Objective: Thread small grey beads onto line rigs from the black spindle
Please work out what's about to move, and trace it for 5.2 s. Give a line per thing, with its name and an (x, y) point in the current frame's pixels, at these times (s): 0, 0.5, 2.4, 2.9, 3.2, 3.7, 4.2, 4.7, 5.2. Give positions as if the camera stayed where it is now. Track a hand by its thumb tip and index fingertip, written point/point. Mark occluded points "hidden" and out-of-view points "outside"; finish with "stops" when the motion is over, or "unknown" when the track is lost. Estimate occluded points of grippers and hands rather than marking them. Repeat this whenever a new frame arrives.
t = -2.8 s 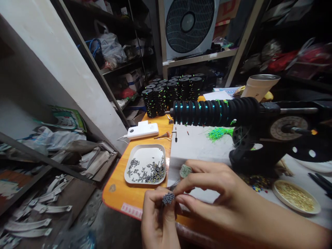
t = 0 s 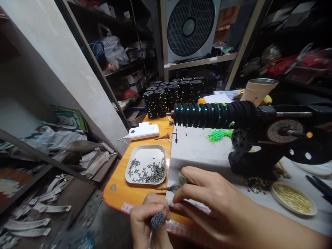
bundle of grey beads on wire loops: (158, 221) (159, 219) hidden hidden hidden hidden hidden hidden (144, 156)
right hand: (181, 202)/(179, 210) (179, 204)/(178, 209) (178, 231)/(176, 235) unknown

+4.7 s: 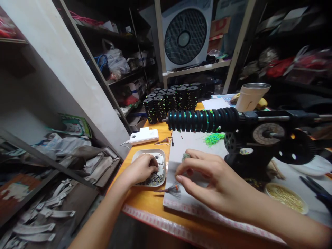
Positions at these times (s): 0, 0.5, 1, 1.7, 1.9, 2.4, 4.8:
bundle of grey beads on wire loops: hidden (142, 159) (148, 189) (148, 189) (139, 193) (128, 212) hidden
left hand: (161, 168)/(159, 167) (160, 165)/(157, 168) (163, 187)/(162, 188) (166, 188)/(164, 188) (163, 190)/(159, 191) (155, 201)/(154, 206) unknown
right hand: (183, 177)/(182, 184) (183, 185)/(184, 192) (188, 202)/(190, 209) (184, 199)/(185, 207) (175, 190)/(176, 199) (167, 207)/(167, 197) (175, 154)/(168, 158)

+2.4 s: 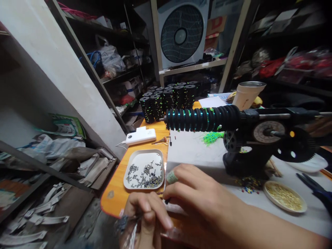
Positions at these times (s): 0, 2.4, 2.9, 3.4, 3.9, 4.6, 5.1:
bundle of grey beads on wire loops: (123, 224) hidden hidden (129, 205) (156, 206) (160, 207) (153, 192)
line rig with black fittings: (175, 138) (176, 140) (171, 145) (177, 144) stops
right hand: (168, 215)/(166, 203) (175, 155)/(167, 160) (159, 228)/(143, 207) (174, 219)/(169, 225) (170, 191)/(168, 199) (170, 200)/(166, 210) (173, 191)/(171, 201)

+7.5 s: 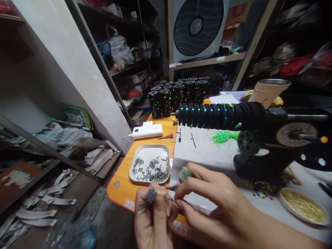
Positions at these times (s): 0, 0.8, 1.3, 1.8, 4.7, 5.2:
bundle of grey beads on wire loops: (150, 196) (146, 200) (145, 199) (160, 203) hidden (126, 181)
line rig with black fittings: (193, 140) (197, 139) (196, 140) (197, 140) (179, 140) (186, 131)
left hand: (155, 191)/(161, 203) (152, 195)/(159, 212) (151, 195)/(158, 213) (161, 197)/(167, 207) unknown
right hand: (187, 197)/(184, 206) (186, 190)/(178, 201) (186, 188)/(181, 203) (182, 195)/(173, 205) (190, 121)/(182, 113) (188, 113)/(186, 120)

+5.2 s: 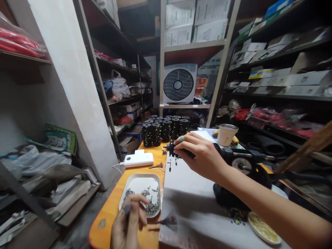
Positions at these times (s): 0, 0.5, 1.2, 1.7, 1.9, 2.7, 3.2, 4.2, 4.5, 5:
bundle of grey beads on wire loops: (128, 209) (155, 161) (159, 162) (154, 175) (157, 182) (136, 213) (159, 215) (158, 239) (161, 236) (147, 236)
bundle of wire loops with orange beads: (168, 221) (168, 221) (168, 221) (168, 221) (168, 221) (168, 221) (171, 219) (170, 228) (170, 226) (153, 230)
line rig with black fittings: (176, 161) (179, 165) (185, 171) (179, 166) stops
left hand: (140, 195)/(149, 200) (168, 157)/(167, 157) (172, 160)/(171, 159) (168, 171)/(169, 174) (170, 179)/(171, 182) (139, 212)/(149, 200) (164, 218)/(166, 220) (173, 227)/(174, 231) (179, 225)/(180, 235) (168, 228)/(164, 234)
right hand: (178, 149)/(176, 154) (180, 145)/(177, 147) (183, 146)/(181, 150) (184, 150)/(177, 152) (180, 157)/(176, 161) (179, 230)/(181, 234) (189, 226)/(184, 235) (179, 218)/(176, 224) (182, 221)/(183, 230) (183, 216)/(178, 221)

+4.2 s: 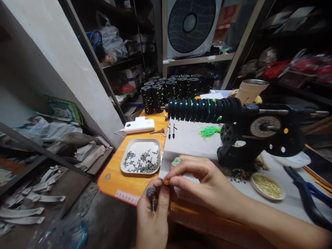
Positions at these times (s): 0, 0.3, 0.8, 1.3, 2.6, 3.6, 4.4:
bundle of grey beads on wire loops: (150, 193) (153, 192) (137, 192) (135, 192) (111, 195) (158, 175) (149, 181)
bundle of wire loops with orange beads: (166, 183) (166, 181) (149, 184) (146, 184) (121, 180) (168, 178) (160, 180)
left hand: (165, 185)/(168, 186) (171, 184)/(172, 191) (158, 187)/(157, 190) (158, 188)/(155, 191) (138, 181)/(136, 185) (164, 175)/(165, 177) (157, 181)/(157, 193)
right hand: (171, 178)/(168, 183) (174, 181)/(175, 189) (176, 177)/(170, 181) (178, 179)/(170, 185) (181, 174)/(178, 180) (175, 172)/(170, 176) (180, 173)/(171, 179)

